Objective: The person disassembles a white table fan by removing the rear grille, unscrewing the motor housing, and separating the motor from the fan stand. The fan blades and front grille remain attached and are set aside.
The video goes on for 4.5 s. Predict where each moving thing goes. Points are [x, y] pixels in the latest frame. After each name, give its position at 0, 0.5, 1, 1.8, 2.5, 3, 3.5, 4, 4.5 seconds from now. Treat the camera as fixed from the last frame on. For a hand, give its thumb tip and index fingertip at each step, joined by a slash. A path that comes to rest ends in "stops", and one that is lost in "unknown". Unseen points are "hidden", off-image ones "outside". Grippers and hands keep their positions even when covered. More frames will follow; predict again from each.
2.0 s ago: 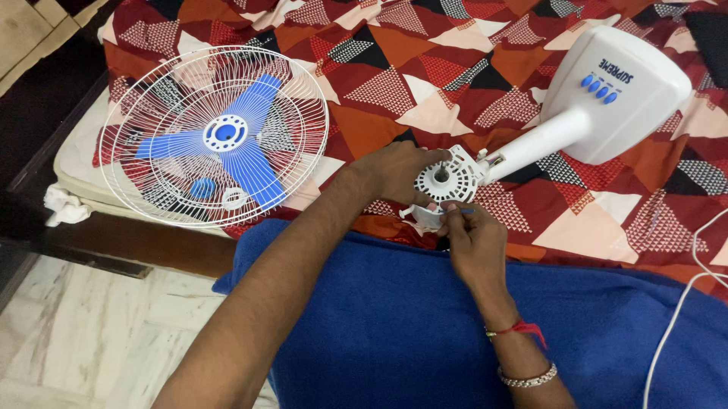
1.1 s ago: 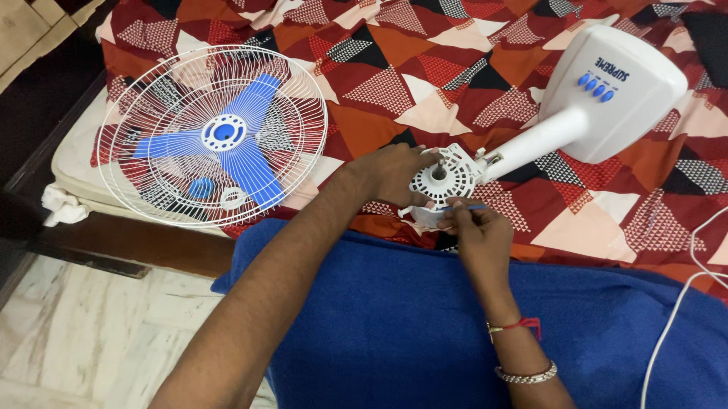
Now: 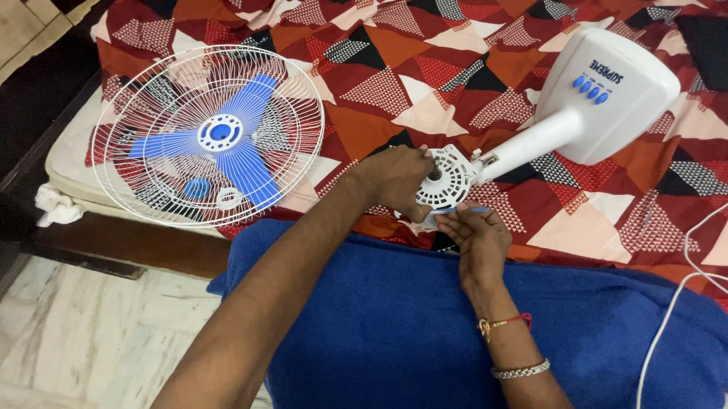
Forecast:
small blue and white screwdriver: [463, 210] [447, 227] [441, 233] [427, 223] [423, 222] [427, 235] [425, 226] [424, 228] [414, 234]
left hand: [417, 215]/[423, 174] [416, 209]/[423, 174] [415, 200]/[408, 175] [415, 201]/[405, 173] [417, 200]/[412, 169] stops
right hand: [465, 208]/[462, 208] [438, 222]/[445, 222] [433, 230]/[437, 228] [427, 230]/[431, 224] [423, 227]/[426, 220] [426, 230]/[430, 227] [425, 228]/[430, 222] [427, 226]/[428, 220] [415, 227]/[416, 227]

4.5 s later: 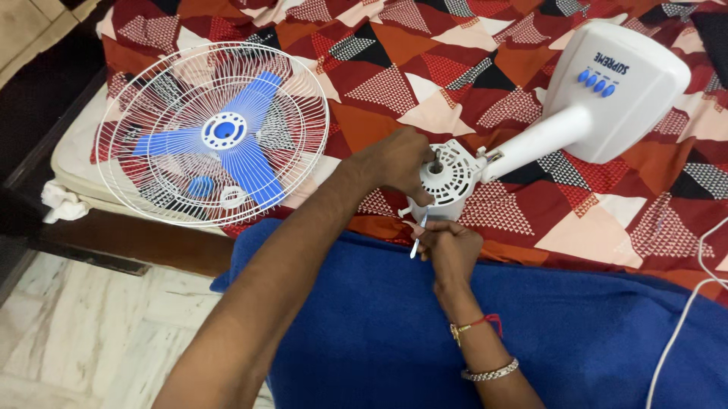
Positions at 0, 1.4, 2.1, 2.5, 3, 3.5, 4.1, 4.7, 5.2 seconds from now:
small blue and white screwdriver: [419, 235] [429, 216] [434, 218] [433, 240] [432, 226] [429, 243] [429, 219] stops
right hand: [420, 228]/[421, 228] [426, 216]/[425, 221] [432, 215]/[430, 213] [429, 219]/[427, 228] [430, 217]/[432, 217] [425, 223]/[425, 230] [429, 221]/[430, 218] stops

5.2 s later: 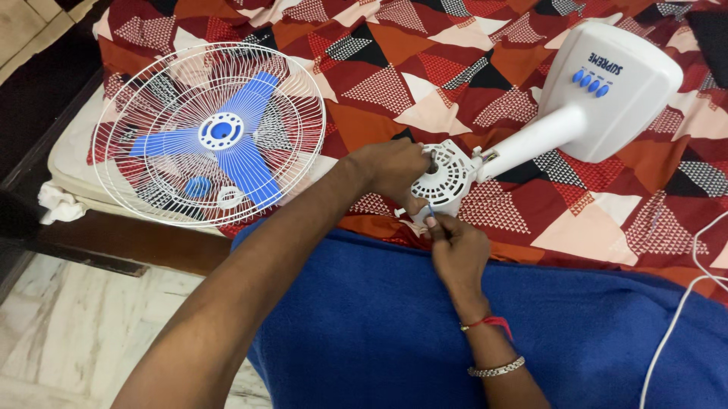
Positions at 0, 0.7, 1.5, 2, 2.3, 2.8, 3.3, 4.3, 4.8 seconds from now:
small blue and white screwdriver: [432, 217] [426, 217] [428, 221] [425, 239] [427, 227] [419, 240] [438, 218] [449, 220] [456, 203]
left hand: [420, 210]/[427, 168] [418, 201]/[411, 172] [422, 200]/[412, 172] [421, 201]/[414, 172] [422, 202]/[411, 174] [420, 203]/[412, 176] [413, 198]/[413, 170] [412, 202]/[418, 170] [412, 202]/[416, 175]
right hand: [430, 218]/[430, 216] [423, 220]/[423, 217] [423, 220]/[422, 217] [423, 224]/[420, 225] [425, 220]/[421, 222] [421, 218]/[415, 221] [435, 224]/[438, 224] [433, 220]/[434, 206] [439, 205]/[442, 200]

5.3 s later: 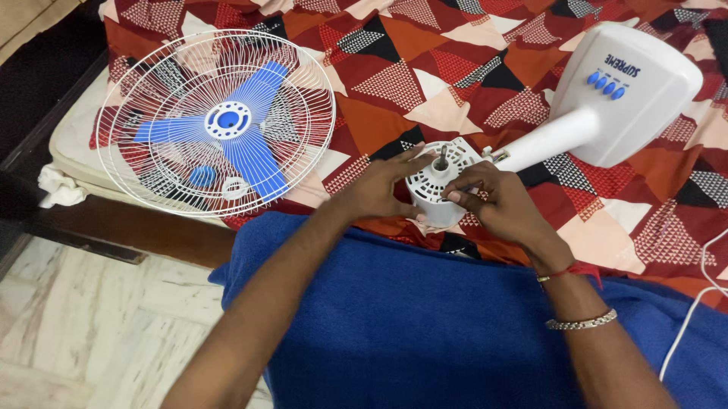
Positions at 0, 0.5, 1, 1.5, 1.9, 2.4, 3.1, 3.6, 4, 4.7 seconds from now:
small blue and white screwdriver: [469, 193] [466, 202] [477, 204] [473, 214] [473, 215] [469, 213] stops
left hand: [417, 222]/[434, 159] [451, 211]/[434, 166] [440, 215]/[444, 172] [436, 208]/[438, 174] [435, 211]/[425, 148] [436, 207]/[441, 153] [427, 204]/[451, 143] [429, 206]/[442, 165] stops
right hand: [449, 198]/[448, 192] [455, 208]/[448, 199] [477, 202]/[472, 197] [478, 210]/[473, 200] [479, 211]/[473, 204] [476, 210]/[469, 203] [474, 210]/[467, 203] stops

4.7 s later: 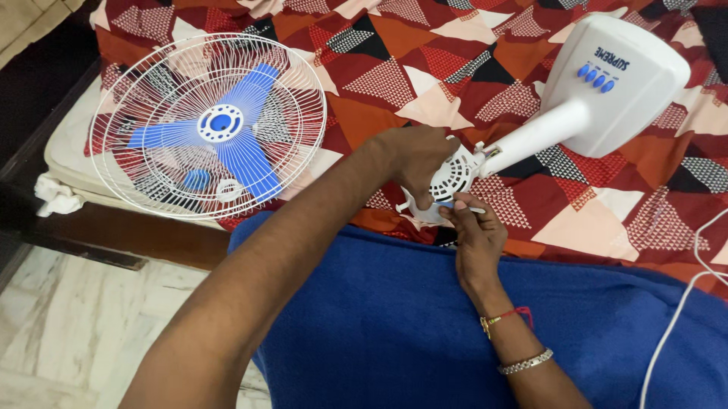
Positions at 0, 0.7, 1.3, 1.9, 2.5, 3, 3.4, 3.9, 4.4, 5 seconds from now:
white table fan stand with motor: [552, 126] [555, 124] [548, 115] [540, 108] stops
small blue and white screwdriver: [460, 207] [475, 212] [475, 175] [483, 214] [450, 217] [442, 212] stops
left hand: [419, 203]/[437, 159] [422, 202]/[438, 161] [423, 193]/[424, 163] [431, 199]/[430, 166] stops
right hand: [461, 204]/[457, 196] [474, 208]/[472, 200] [480, 171]/[478, 156] [479, 210]/[480, 204] [449, 220]/[449, 214] [443, 218]/[444, 215] [439, 215]/[437, 215] stops

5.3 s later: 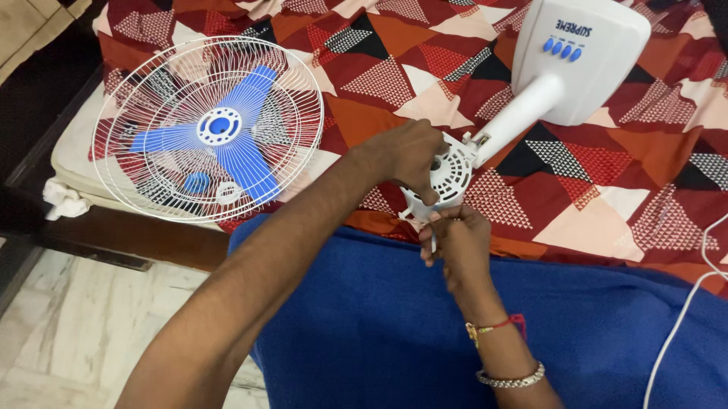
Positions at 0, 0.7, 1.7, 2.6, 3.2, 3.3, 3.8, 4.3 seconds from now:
small blue and white screwdriver: [433, 235] [437, 232] [436, 206] [430, 204] [436, 202] [436, 203] [441, 214] [444, 227]
left hand: [424, 199]/[425, 167] [428, 202]/[426, 166] [415, 192]/[419, 155] [423, 190]/[420, 159] [427, 187]/[428, 151] [426, 187]/[428, 153] [428, 195]/[420, 164] [425, 195]/[419, 165]

